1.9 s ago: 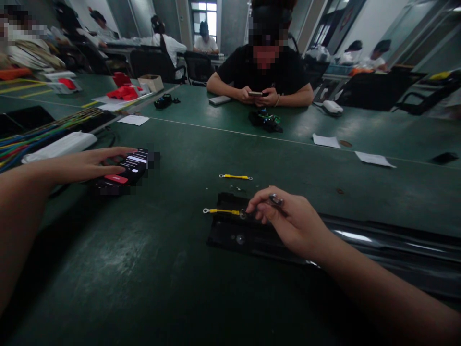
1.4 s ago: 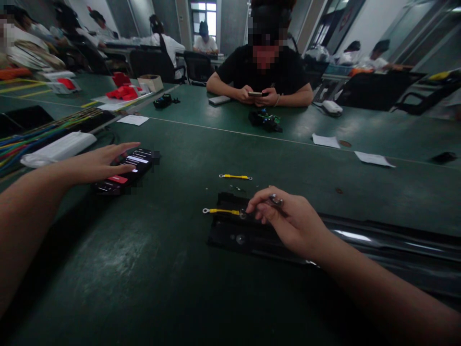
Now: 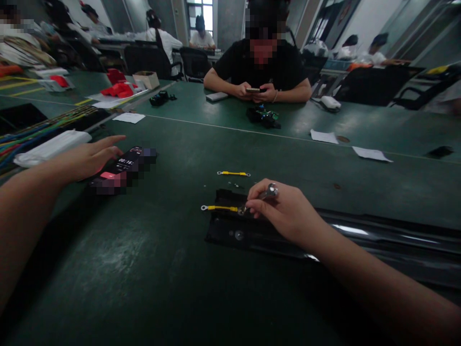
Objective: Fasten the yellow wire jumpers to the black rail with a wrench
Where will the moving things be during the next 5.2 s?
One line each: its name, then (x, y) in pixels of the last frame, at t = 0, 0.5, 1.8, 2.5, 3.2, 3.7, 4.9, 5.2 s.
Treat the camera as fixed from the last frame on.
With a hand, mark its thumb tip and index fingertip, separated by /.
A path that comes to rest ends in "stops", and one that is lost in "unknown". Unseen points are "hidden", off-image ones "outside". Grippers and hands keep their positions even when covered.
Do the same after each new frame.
silver wrench: (261, 198) (259, 200) (262, 197) (266, 190) (269, 194) (262, 193) (258, 199) (261, 198)
left hand: (123, 147)/(121, 139) (122, 149)/(121, 140) (119, 159)/(123, 142) (120, 157)/(123, 142) (208, 220)/(224, 216) (221, 231)/(232, 214) (213, 226)/(231, 211) (212, 225)/(230, 211)
right hand: (246, 200)/(250, 204) (247, 201)/(249, 205) (255, 196)/(251, 189) (262, 181)/(261, 183) (257, 187)/(261, 201) (256, 192)/(250, 201) (248, 201)/(249, 208) (255, 195)/(246, 203)

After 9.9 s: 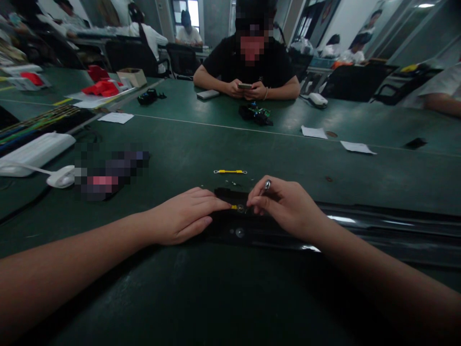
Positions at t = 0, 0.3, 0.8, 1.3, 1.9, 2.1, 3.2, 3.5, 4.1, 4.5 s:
silver wrench: (259, 195) (261, 193) (258, 195) (257, 196) (258, 195) (258, 195) (288, 160) (283, 172) hidden hidden
yellow wire jumper: (230, 171) (230, 171) (230, 171) (230, 171) (230, 171) (230, 171) (233, 172) (233, 172) (225, 164) (217, 211)
left hand: (212, 222)/(230, 211) (212, 221)/(231, 210) (212, 221)/(231, 211) (212, 221)/(231, 210) (212, 221)/(231, 210) (211, 220)/(231, 210) (226, 174)/(228, 168) (224, 173)/(225, 173) (216, 168)/(216, 169) (205, 207)/(202, 205)
right hand: (250, 198)/(251, 202) (257, 191)/(249, 197) (251, 197)/(247, 202) (250, 199)/(250, 202) (252, 195)/(248, 200) (251, 197)/(248, 201) (282, 165)/(278, 173) (277, 182)/(276, 174) unknown

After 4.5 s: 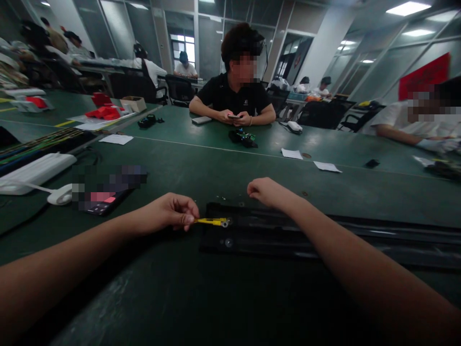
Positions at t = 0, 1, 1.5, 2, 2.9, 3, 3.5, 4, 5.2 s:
yellow wire jumper: (209, 222) (215, 240) stops
left hand: (199, 219)/(196, 218) (207, 239)/(194, 224) (204, 241)/(195, 228) (201, 232)/(192, 232) (198, 234)/(188, 237) stops

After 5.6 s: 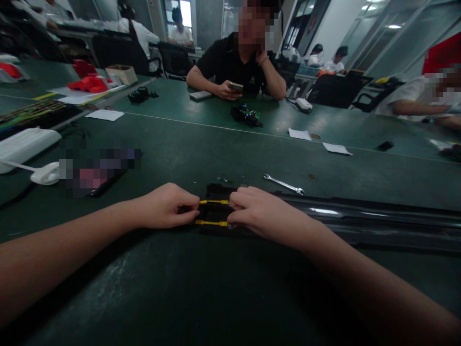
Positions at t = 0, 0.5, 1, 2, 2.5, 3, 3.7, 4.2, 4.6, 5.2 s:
silver wrench: (283, 184) (283, 184) (284, 182) (302, 156) (269, 196) (269, 200) (262, 203) (261, 206) (261, 208) (268, 186)
left hand: (197, 215)/(187, 219) (197, 215)/(186, 219) (197, 215)/(186, 218) (198, 213)/(186, 217) (198, 220)/(189, 223) (199, 223)/(210, 226) stops
right hand: (236, 221)/(231, 223) (279, 173)/(280, 175) (291, 188)/(291, 191) (288, 156)/(289, 162) (260, 189)/(257, 201) (264, 201)/(260, 216) (259, 208)/(253, 216) (259, 208)/(253, 216) (259, 208)/(252, 216) (263, 187)/(257, 193)

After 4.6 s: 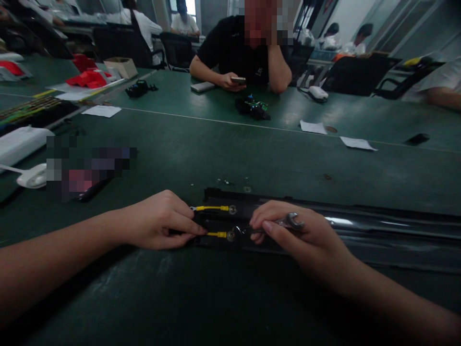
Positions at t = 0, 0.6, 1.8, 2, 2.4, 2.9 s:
silver wrench: (267, 228) (275, 201) (260, 201) stops
right hand: (263, 222)/(255, 232) (270, 196)/(262, 203) (257, 198)/(250, 203) stops

